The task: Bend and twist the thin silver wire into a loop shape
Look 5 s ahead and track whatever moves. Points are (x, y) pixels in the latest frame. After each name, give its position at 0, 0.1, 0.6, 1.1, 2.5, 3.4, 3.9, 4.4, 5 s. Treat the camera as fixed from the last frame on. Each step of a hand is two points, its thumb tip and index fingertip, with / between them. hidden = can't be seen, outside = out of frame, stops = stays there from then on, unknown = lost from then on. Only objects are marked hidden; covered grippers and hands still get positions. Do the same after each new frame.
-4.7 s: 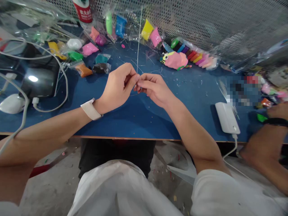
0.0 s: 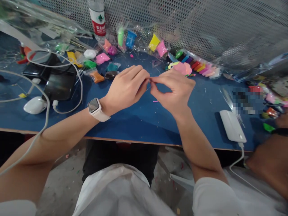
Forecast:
left hand: (147, 80)/(147, 84) (148, 80)/(148, 85) (147, 82)/(145, 87) (147, 83)/(146, 89) (150, 78)/(145, 87) (150, 83)/(146, 91) (147, 80)/(148, 83) (149, 91)/(143, 90) (148, 84)/(148, 84)
right hand: (152, 81)/(147, 82) (152, 81)/(147, 83) (152, 82)/(146, 86) (151, 81)/(148, 87) (153, 80)/(147, 80) (156, 82)/(149, 87) (155, 79)/(153, 85) (147, 80)/(149, 84) (148, 78)/(148, 83)

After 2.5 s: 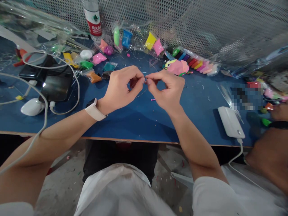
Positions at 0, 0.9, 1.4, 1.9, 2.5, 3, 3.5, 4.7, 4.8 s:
left hand: (145, 77)/(141, 85) (145, 82)/(142, 89) (143, 78)/(144, 82) (145, 90)/(140, 89) (143, 82)/(144, 82) (147, 69)/(139, 81) (144, 70)/(136, 76) (145, 79)/(146, 81) (147, 80)/(147, 78)
right hand: (148, 78)/(143, 78) (151, 81)/(146, 86) (151, 78)/(149, 83) (143, 79)/(145, 83) (144, 77)/(145, 81) (144, 79)/(144, 85) (145, 72)/(145, 80) (147, 80)/(145, 85) (147, 81)/(145, 86)

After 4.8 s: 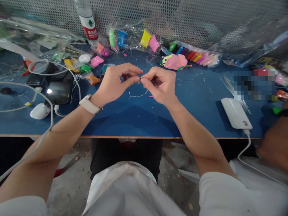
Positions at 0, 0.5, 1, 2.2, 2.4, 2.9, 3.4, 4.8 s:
thin silver wire: (138, 86) (139, 83) (136, 86) (134, 91) (133, 92) (136, 94) (139, 93) (139, 90)
left hand: (142, 77)/(142, 76) (138, 79)/(140, 74) (138, 79)/(132, 83) (138, 82)/(130, 85) (138, 80)/(129, 84) (135, 83)/(131, 84) (137, 92)/(131, 92) (139, 79)/(139, 83)
right hand: (141, 78)/(141, 84) (141, 74)/(143, 80) (139, 76)/(140, 80) (135, 81)/(138, 84) (134, 80)/(138, 85) (135, 77)/(138, 88) (133, 78)/(136, 88) (143, 79)/(141, 86)

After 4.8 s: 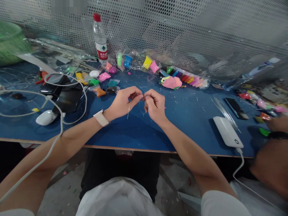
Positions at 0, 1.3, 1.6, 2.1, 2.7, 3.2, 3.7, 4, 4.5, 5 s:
left hand: (142, 96)/(141, 99) (147, 96)/(142, 103) (147, 97)/(142, 103) (147, 96)/(141, 102) (141, 96)/(138, 102) (141, 98)/(138, 103) (139, 97)/(137, 101) (138, 94)/(138, 98) (138, 95)/(137, 96) (138, 94)/(142, 92)
right hand: (145, 96)/(143, 101) (146, 97)/(144, 103) (147, 97)/(144, 103) (146, 95)/(142, 101) (152, 94)/(148, 99) (147, 94)/(144, 92) (141, 97)/(139, 97) (139, 97)/(138, 98) (142, 92)/(142, 94) (138, 93)/(142, 98)

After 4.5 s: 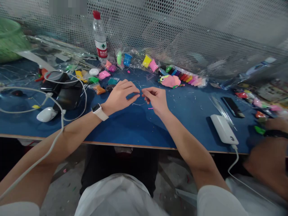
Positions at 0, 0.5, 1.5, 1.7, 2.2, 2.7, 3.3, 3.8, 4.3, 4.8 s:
thin silver wire: (140, 97) (139, 98) (139, 101) (140, 99) (139, 101) (138, 100) (139, 103) (138, 102) (139, 103) (136, 104)
left hand: (137, 93)/(137, 94) (137, 92)/(141, 90) (142, 94)/(139, 101) (140, 97)/(140, 98) (141, 99)/(137, 95) (141, 98)/(136, 93) (143, 96)/(138, 99) (142, 93)/(138, 97) (136, 102)/(135, 103) (133, 101)/(132, 104)
right hand: (141, 89)/(142, 92) (137, 91)/(141, 95) (139, 92)/(140, 96) (140, 91)/(141, 94) (140, 92)/(141, 97) (139, 91)/(141, 97) (144, 92)/(146, 100) (141, 92)/(144, 101) (139, 94)/(144, 101) (137, 97)/(142, 102)

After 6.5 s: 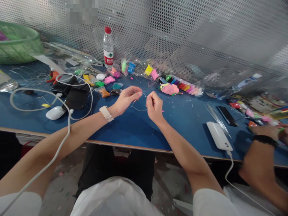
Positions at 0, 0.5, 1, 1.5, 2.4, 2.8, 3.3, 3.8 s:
left hand: (143, 93)/(139, 92) (140, 97)/(143, 97) (146, 102)/(143, 106) (140, 104)/(139, 102) (145, 94)/(142, 103) (136, 86)/(139, 87) (140, 98)/(145, 96) (141, 98)/(144, 101)
right hand: (148, 95)/(148, 103) (143, 97)/(146, 103) (144, 100)/(144, 104) (144, 97)/(146, 103) (144, 99)/(145, 104) (149, 94)/(150, 101) (144, 96)/(147, 102) (144, 99)/(146, 103)

